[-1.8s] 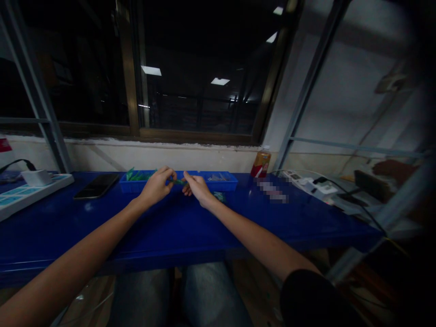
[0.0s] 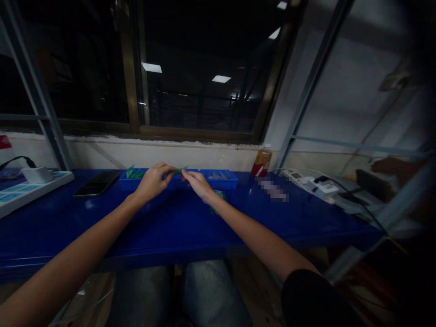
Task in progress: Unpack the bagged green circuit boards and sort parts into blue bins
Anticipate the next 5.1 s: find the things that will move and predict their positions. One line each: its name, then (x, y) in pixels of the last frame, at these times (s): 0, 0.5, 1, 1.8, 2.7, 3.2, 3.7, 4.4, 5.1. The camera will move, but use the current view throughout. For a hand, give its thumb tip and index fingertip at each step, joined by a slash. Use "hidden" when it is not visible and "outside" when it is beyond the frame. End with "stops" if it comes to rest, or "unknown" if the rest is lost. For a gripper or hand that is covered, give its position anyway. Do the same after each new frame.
bagged green circuit board: (177, 171) (175, 170) (113, 157) (135, 172) hidden hidden hidden hidden hidden
bagged green circuit board: (219, 193) (219, 193) (219, 193) (219, 193) (219, 193) (231, 202) (189, 180) (179, 179) (176, 172)
left hand: (172, 175)/(177, 174) (177, 173)/(178, 176) (112, 157)/(106, 153) (134, 170)/(129, 172) unknown
right hand: (183, 173)/(178, 176) (183, 183)/(172, 176) (185, 179)/(182, 168) (201, 169)/(200, 165) (215, 189)/(214, 181) (227, 205)/(227, 198) (186, 187)/(185, 174) (183, 171)/(181, 174) (184, 170)/(183, 173)

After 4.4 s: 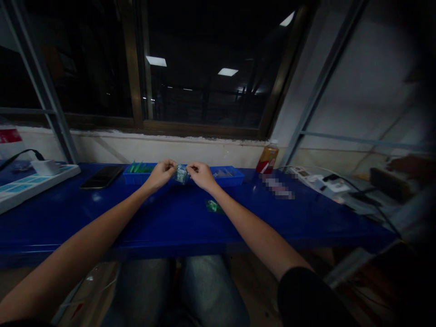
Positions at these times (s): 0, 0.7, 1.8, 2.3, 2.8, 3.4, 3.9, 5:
bagged green circuit board: (182, 174) (179, 167) (176, 173) (177, 172) (179, 162) (186, 161) (154, 159) (137, 166)
left hand: (178, 167)/(178, 167) (175, 158)/(176, 172) (176, 159)/(178, 167) (181, 174)/(183, 174) (174, 158)/(175, 156) (178, 167)/(182, 161) (158, 155)/(156, 153) (137, 165)/(132, 166)
right hand: (187, 167)/(184, 169) (187, 166)/(186, 168) (184, 166)/(181, 169) (186, 165)/(182, 166) (189, 158)/(186, 168) (192, 165)/(195, 153) (188, 165)/(182, 162) (181, 172)/(178, 171)

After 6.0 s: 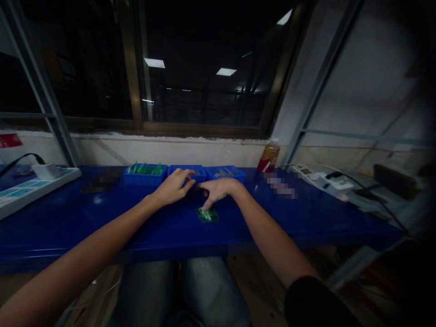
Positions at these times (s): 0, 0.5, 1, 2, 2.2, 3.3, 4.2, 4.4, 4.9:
bagged green circuit board: (208, 215) (196, 200) (190, 175) (188, 175) (187, 173) (184, 165) (161, 150) (117, 146) (123, 162)
left hand: (194, 181)/(196, 175) (193, 182)/(194, 174) (188, 173)/(187, 176) (182, 171)/(183, 172) (180, 171)/(180, 171) (182, 167)/(184, 170) (160, 153)/(158, 151) (117, 150)/(110, 147) (125, 164)/(116, 163)
right hand: (204, 211)/(196, 192) (195, 192)/(191, 194) (192, 171)/(188, 166) (189, 174)/(190, 174) (194, 169)/(195, 167) (194, 173)/(185, 171) (190, 174)/(181, 167) (189, 174)/(183, 169) (187, 175)/(183, 172)

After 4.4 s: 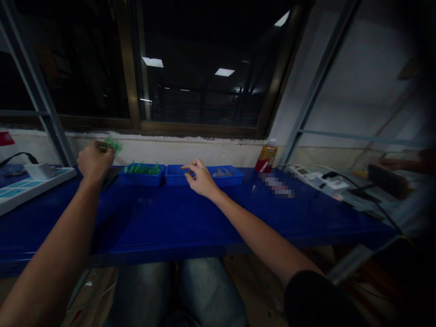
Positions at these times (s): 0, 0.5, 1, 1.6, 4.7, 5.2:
bagged green circuit board: (112, 144) (119, 161) hidden hidden hidden hidden
blue plastic bin: (179, 176) (179, 176) (179, 176) (179, 176) (186, 167) (184, 170)
left hand: (112, 149)/(105, 146) (121, 163)/(112, 163) (134, 166)/(126, 168) (150, 160)/(145, 152) (181, 164)/(179, 164) unknown
right hand: (186, 174)/(180, 169) (185, 175)/(181, 172) (183, 176)/(179, 173) (220, 167)/(225, 167) (184, 169)/(195, 164) (176, 175)/(190, 170)

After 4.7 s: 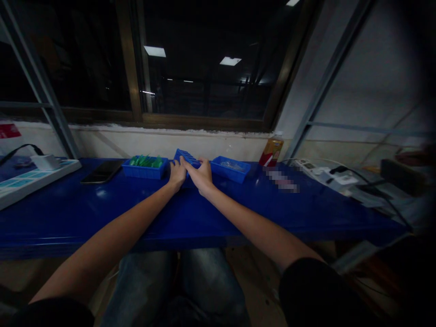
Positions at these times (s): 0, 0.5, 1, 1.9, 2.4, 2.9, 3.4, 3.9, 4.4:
blue plastic bin: (187, 160) (186, 162) (182, 163) (178, 164) (180, 163) (185, 163) (188, 159) (185, 165) (186, 164)
right hand: (186, 162)/(198, 157) (178, 168)/(192, 163) (174, 172)/(188, 160) (172, 175)/(185, 159) (172, 174)/(188, 158) (192, 166)/(195, 149) (201, 150)/(202, 150) (203, 152)/(206, 151) (236, 164)/(238, 168)

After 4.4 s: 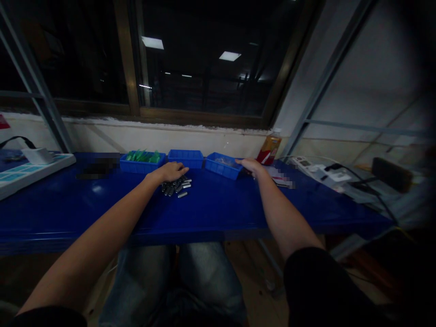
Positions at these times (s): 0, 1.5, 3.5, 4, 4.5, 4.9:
blue plastic bin: (224, 165) (188, 153) hidden (225, 162) stops
bunch of small parts in clear bags: (224, 162) hidden (205, 190) stops
left hand: (188, 168)/(183, 172) (197, 164)/(194, 160) (185, 162)/(190, 157) (163, 150)/(164, 146) (162, 165)/(163, 162) (169, 164)/(171, 159)
right hand: (234, 161)/(237, 164) (197, 156)/(196, 151) unknown

